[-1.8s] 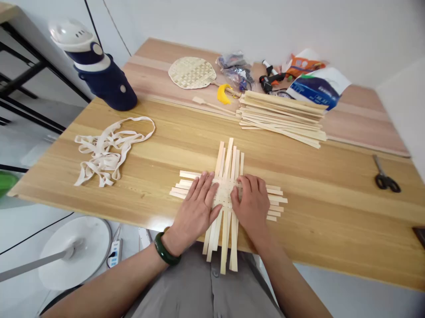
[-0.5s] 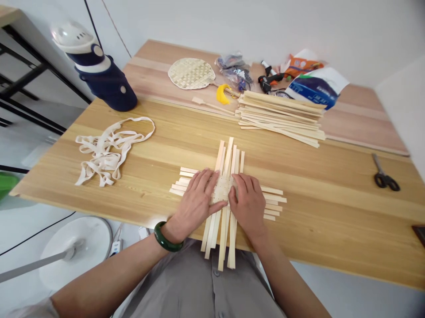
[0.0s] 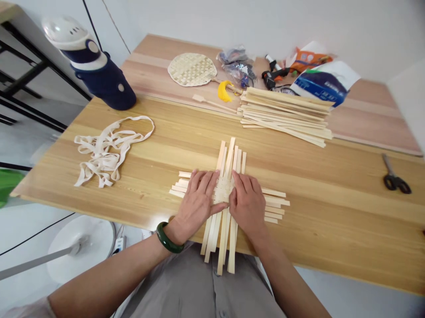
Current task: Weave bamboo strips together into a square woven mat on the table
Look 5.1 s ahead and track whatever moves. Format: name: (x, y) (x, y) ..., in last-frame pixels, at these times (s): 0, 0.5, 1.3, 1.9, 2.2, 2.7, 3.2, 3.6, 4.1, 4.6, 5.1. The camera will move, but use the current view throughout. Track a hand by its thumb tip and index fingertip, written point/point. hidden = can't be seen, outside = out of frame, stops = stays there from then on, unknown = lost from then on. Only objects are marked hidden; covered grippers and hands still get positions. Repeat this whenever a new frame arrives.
cross-shaped woven bamboo mat: (225, 191) (227, 193) (228, 193) (228, 192) (228, 193) (228, 199) stops
left hand: (229, 202)/(222, 171) (228, 205)/(230, 183) (233, 197)/(232, 178) (234, 194)/(232, 177) (234, 195)/(232, 180) (196, 190)/(203, 179) (217, 216)/(224, 191) (220, 213)/(228, 186) (219, 207)/(227, 182) (221, 207)/(226, 183) (231, 228)/(242, 208)
right hand: (235, 190)/(231, 169) (236, 191)/(233, 170) (241, 190)/(234, 172) (237, 190)/(234, 168) (240, 190)/(234, 170) (281, 203)/(276, 188) (241, 216)/(241, 195) (234, 212)/(233, 189) (234, 208)/(233, 187) (233, 209)/(232, 189) (243, 215)/(243, 188)

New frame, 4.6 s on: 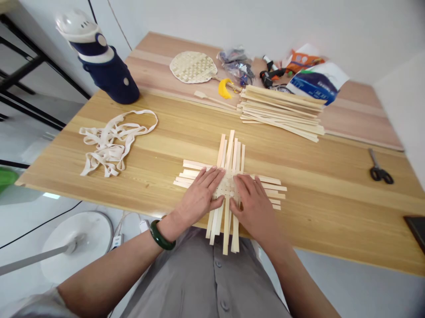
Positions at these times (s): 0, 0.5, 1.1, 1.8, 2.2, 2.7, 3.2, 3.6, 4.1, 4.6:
cross-shaped woven bamboo mat: (228, 185) (230, 185) (227, 184) (227, 184) (227, 184) (228, 183) (229, 184) (229, 183) (245, 163) (236, 163)
left hand: (223, 194)/(227, 172) (234, 210)/(243, 191) (231, 225)/(242, 221) (231, 225)/(243, 222) (217, 221)/(231, 216) (201, 213)/(211, 205) (203, 214)/(215, 207) (203, 214)/(215, 206) (179, 184)/(190, 174) (231, 182)/(241, 178)
right hand: (235, 195)/(233, 177) (243, 201)/(244, 177) (241, 197)/(240, 175) (241, 198)/(237, 178) (247, 199)/(245, 179) (260, 186)/(259, 170) (249, 194)/(247, 175) (251, 193)/(248, 171) (255, 195)/(268, 177) (261, 193)/(257, 181)

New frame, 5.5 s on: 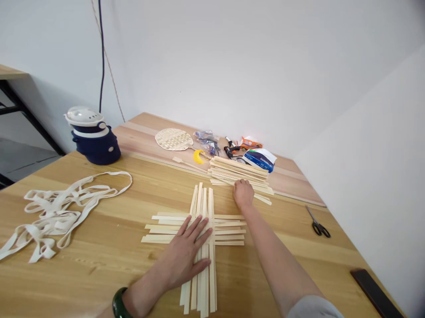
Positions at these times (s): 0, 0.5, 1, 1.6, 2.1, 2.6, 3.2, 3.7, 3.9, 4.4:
cross-shaped woven bamboo mat: (201, 231) (201, 231) (201, 232) (201, 230) (202, 229) (200, 224) (188, 233) (189, 248) (191, 248) (191, 244)
single bamboo strip: (250, 193) (250, 192) (251, 194) (239, 201) (241, 233) (243, 240) (267, 242) (259, 247) (264, 256) (264, 256)
left hand: (208, 260)/(214, 231) (207, 259)/(214, 232) (208, 260)/(214, 231) (211, 262)/(212, 232) (195, 244)/(203, 229) (180, 231)/(186, 227) (161, 243)/(170, 239) (164, 258)/(178, 248) (179, 246)/(191, 233) (181, 241)/(186, 221)
right hand: (238, 186)/(235, 186) (240, 185)/(237, 185) (238, 186)/(239, 188) (240, 203)/(237, 204) (238, 233)/(238, 235) (242, 243)/(242, 244) (267, 244)/(264, 242) (260, 239)/(257, 232) (221, 243)/(217, 234) (204, 245)/(203, 229)

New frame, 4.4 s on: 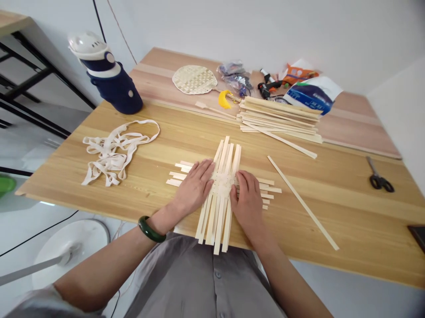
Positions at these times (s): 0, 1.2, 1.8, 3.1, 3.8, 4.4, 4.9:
left hand: (213, 181)/(216, 165) (216, 185)/(220, 170) (224, 187)/(218, 169) (221, 185)/(218, 173) (213, 201)/(222, 175) (210, 198)/(222, 173) (211, 198)/(221, 173)
right hand: (235, 186)/(234, 173) (236, 186)/(233, 172) (233, 182)/(228, 172) (232, 183)/(228, 176) (228, 201)/(229, 177) (230, 199)/(224, 179) (229, 199)/(223, 179)

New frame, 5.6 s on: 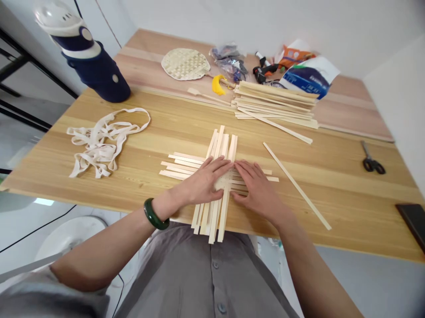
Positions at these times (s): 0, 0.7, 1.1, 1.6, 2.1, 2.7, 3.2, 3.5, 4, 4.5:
left hand: (221, 190)/(237, 165) (221, 188)/(234, 165) (222, 187)/(234, 164) (202, 175)/(215, 159) (203, 193)/(212, 181) (203, 194)/(214, 178) (197, 201)/(206, 184) (196, 200)/(206, 182) (188, 194)/(198, 180) (191, 190)/(198, 184)
right hand: (233, 190)/(231, 163) (235, 188)/(231, 160) (234, 187)/(231, 162) (246, 189)/(246, 169) (243, 200)/(237, 185) (242, 207)/(236, 188) (239, 204)/(231, 188) (241, 205)/(234, 188) (241, 205)/(236, 190) (239, 197)/(233, 189)

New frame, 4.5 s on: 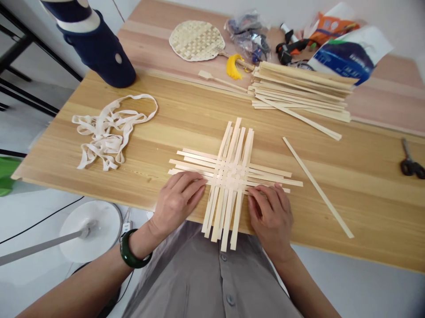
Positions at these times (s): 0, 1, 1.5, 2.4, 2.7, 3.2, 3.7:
left hand: (201, 189)/(209, 182) (203, 195)/(212, 187) (197, 208)/(209, 204) (227, 205)/(235, 186) (226, 205)/(235, 186) (226, 204)/(235, 185) (228, 201)/(235, 184)
right hand: (253, 199)/(247, 189) (251, 201)/(247, 193) (256, 205)/(248, 197) (257, 210)/(248, 192) (278, 214)/(275, 197) (303, 204)/(297, 190) (268, 185)/(259, 169)

